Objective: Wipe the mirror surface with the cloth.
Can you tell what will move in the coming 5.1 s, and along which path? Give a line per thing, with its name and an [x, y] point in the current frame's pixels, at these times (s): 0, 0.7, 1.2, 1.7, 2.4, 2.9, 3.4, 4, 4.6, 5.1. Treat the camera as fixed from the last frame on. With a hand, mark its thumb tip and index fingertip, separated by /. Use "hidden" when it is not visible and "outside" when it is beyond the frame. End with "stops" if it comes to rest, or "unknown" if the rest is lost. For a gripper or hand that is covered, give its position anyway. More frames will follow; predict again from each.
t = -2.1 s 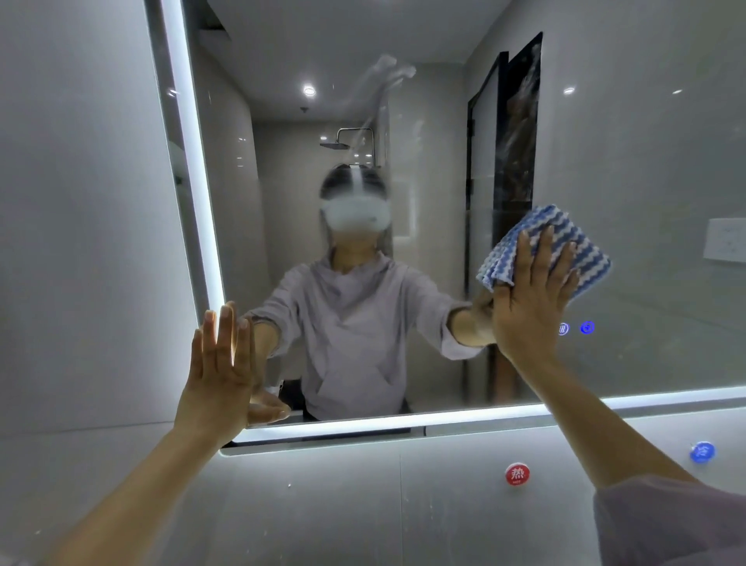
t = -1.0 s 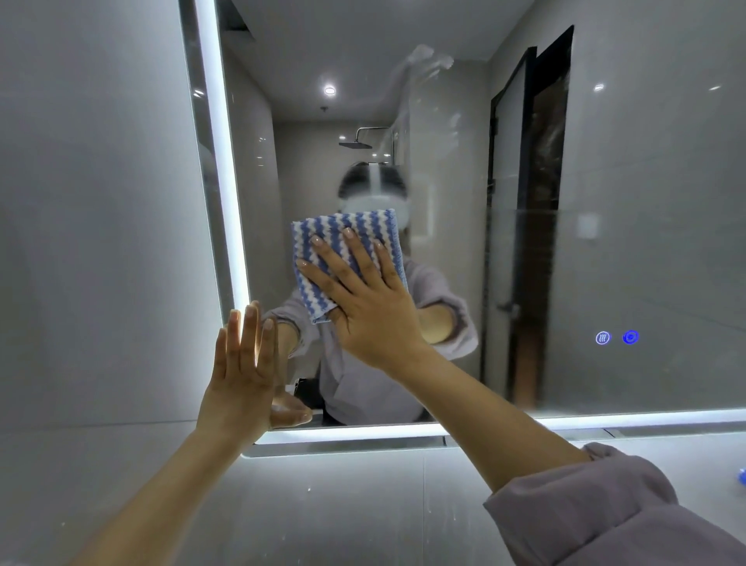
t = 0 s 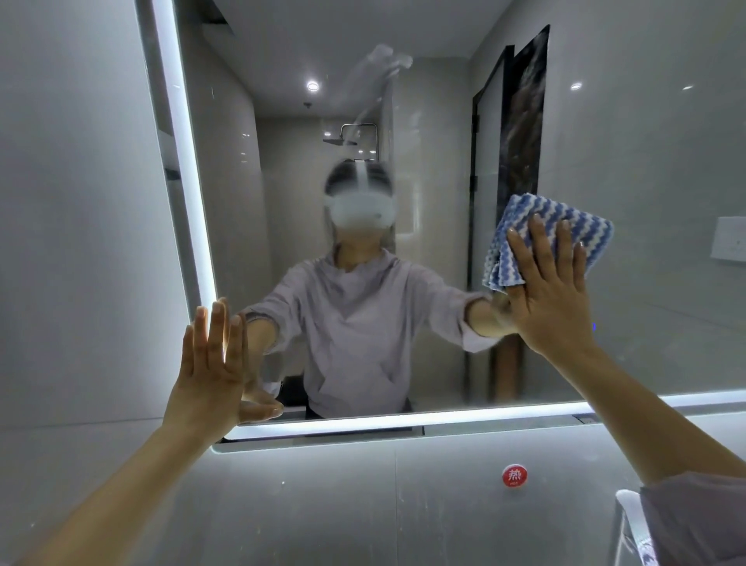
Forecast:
blue and white zigzag cloth: [547, 245] [440, 229] [305, 209] [340, 189] [516, 175] [559, 186] [495, 185] [308, 173] [316, 151] [470, 141]
left hand: [290, 395]/[244, 316] [287, 397]/[242, 315] [286, 393]/[240, 310] [289, 410]/[241, 310] [284, 381]/[232, 311] [296, 329]/[219, 229] [295, 313]/[222, 232] [294, 318]/[222, 232] [294, 318]/[221, 229] [295, 314]/[225, 234]
right hand: [509, 270]/[517, 225] [394, 257]/[400, 211] [278, 251]/[262, 206] [318, 225]/[301, 182] [475, 208]/[478, 156] [523, 212]/[529, 163] [450, 216]/[465, 164] [280, 214]/[266, 164] [294, 195]/[278, 141] [431, 177]/[439, 120]

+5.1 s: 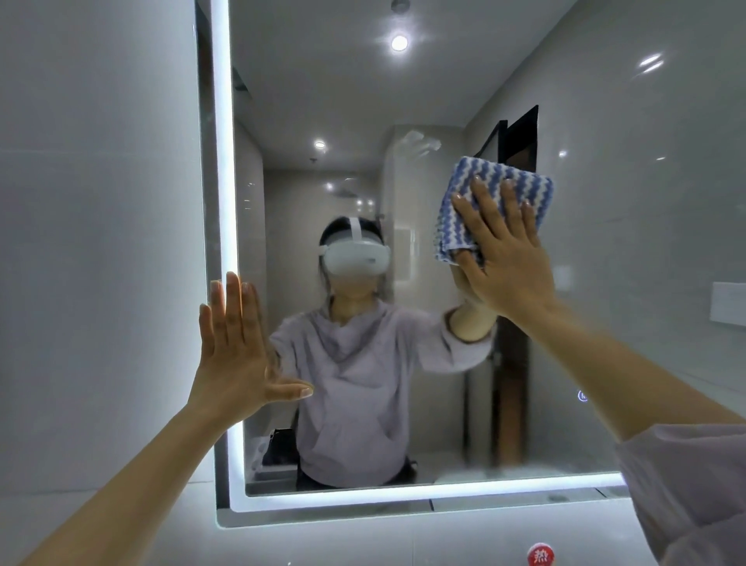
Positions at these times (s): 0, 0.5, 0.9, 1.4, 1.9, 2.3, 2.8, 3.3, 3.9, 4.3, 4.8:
blue and white zigzag cloth: [493, 215] [550, 234] [559, 239] [427, 225] [324, 222] [400, 187] [463, 185] [510, 190] [477, 194] [358, 197] [333, 202]
right hand: [456, 245]/[463, 195] [515, 262]/[526, 213] [519, 262]/[537, 215] [389, 262]/[387, 212] [305, 270]/[286, 224] [367, 229]/[362, 178] [421, 217]/[430, 162] [459, 221]/[485, 166] [412, 234]/[448, 171] [304, 242]/[317, 180] [304, 236]/[295, 192]

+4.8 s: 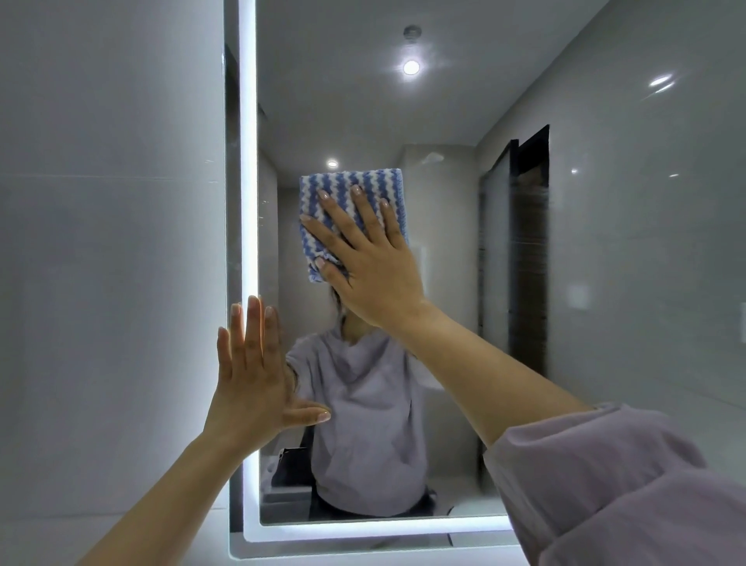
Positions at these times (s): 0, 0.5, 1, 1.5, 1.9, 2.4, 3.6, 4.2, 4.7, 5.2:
blue and white zigzag cloth: [353, 223] [525, 222] [607, 250] [469, 245] [313, 234] [354, 202] [547, 185] [425, 195] [310, 210] [351, 185]
right hand: [324, 257]/[316, 213] [487, 249]/[490, 207] [569, 268]/[581, 229] [423, 271]/[428, 225] [285, 276]/[271, 231] [327, 237]/[315, 197] [505, 198]/[526, 158] [382, 221]/[386, 173] [281, 253]/[266, 209] [324, 223]/[311, 182]

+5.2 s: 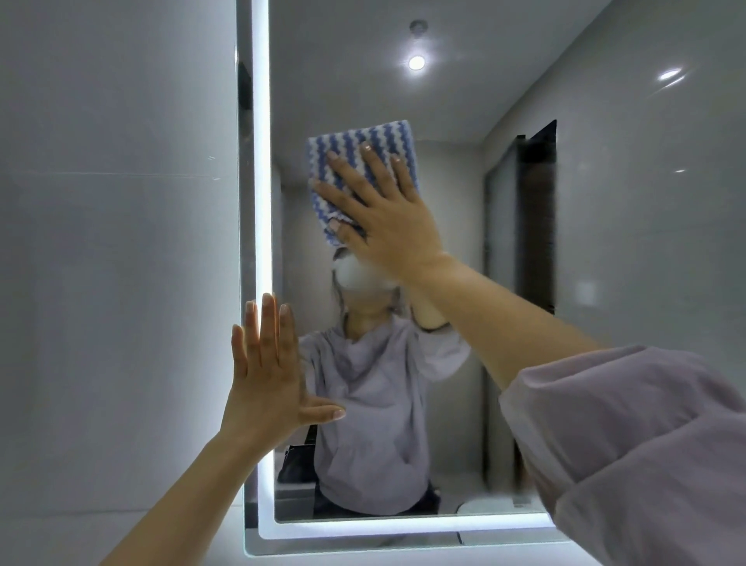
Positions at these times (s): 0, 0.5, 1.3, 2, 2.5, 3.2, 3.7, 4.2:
blue and white zigzag cloth: [365, 181] [547, 163] [480, 259] [439, 301] [618, 284] [624, 285] [629, 288] [630, 288]
left hand: [351, 400]/[285, 313] [353, 396]/[283, 315] [351, 401]/[282, 309] [350, 403]/[283, 311] [351, 399]/[287, 312] [466, 431]/[402, 330] [546, 428]/[476, 333] [584, 381]/[531, 293]
right hand: [338, 220]/[324, 178] [504, 187]/[507, 144] [430, 284]/[439, 238] [410, 335]/[400, 292] [579, 303]/[588, 262] [570, 312]/[590, 261] [574, 319]/[593, 261] [578, 319]/[593, 263]

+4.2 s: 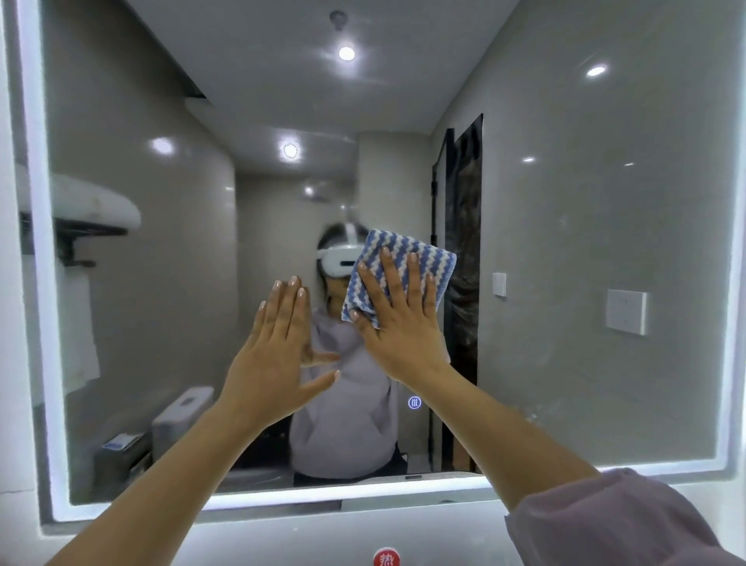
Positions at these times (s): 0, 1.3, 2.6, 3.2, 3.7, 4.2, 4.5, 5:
blue and white zigzag cloth: [399, 282] [558, 292] [417, 323] [559, 323] [490, 327] [402, 333] [452, 326] [582, 321]
left hand: [340, 367]/[298, 288] [360, 380]/[308, 295] [356, 385]/[308, 295] [362, 381]/[307, 294] stops
right hand: [353, 310]/[366, 259] [520, 301]/[546, 269] [389, 357]/[384, 317] [527, 340]/[535, 309] [444, 354]/[460, 309] [369, 365]/[371, 320] [418, 356]/[420, 314] [546, 336]/[561, 310]

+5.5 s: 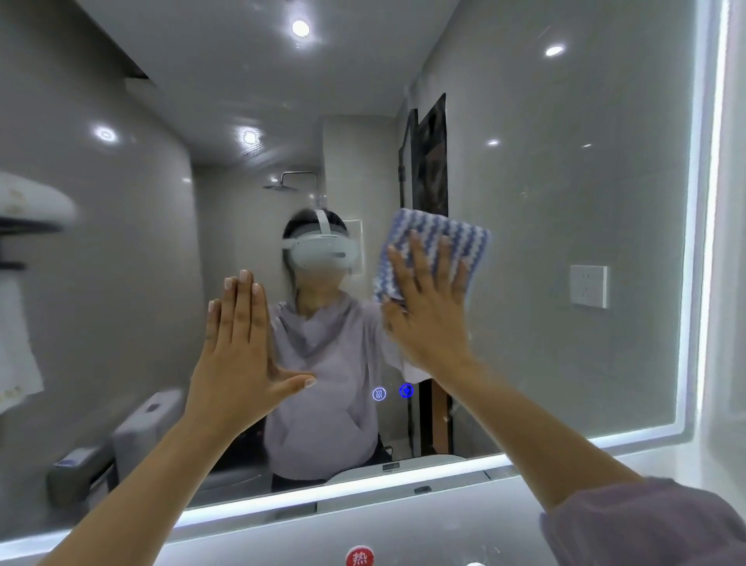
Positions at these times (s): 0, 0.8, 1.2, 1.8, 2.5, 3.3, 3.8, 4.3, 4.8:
blue and white zigzag cloth: [431, 261] [437, 219] [538, 226] [383, 209] [308, 199] [528, 189] [377, 185] [248, 177] [402, 138]
right hand: [385, 291]/[398, 241] [408, 252]/[403, 210] [502, 253]/[513, 214] [339, 244]/[339, 193] [282, 242]/[271, 193] [486, 210]/[507, 172] [335, 224]/[337, 168] [226, 228]/[201, 183] [372, 178]/[365, 128]

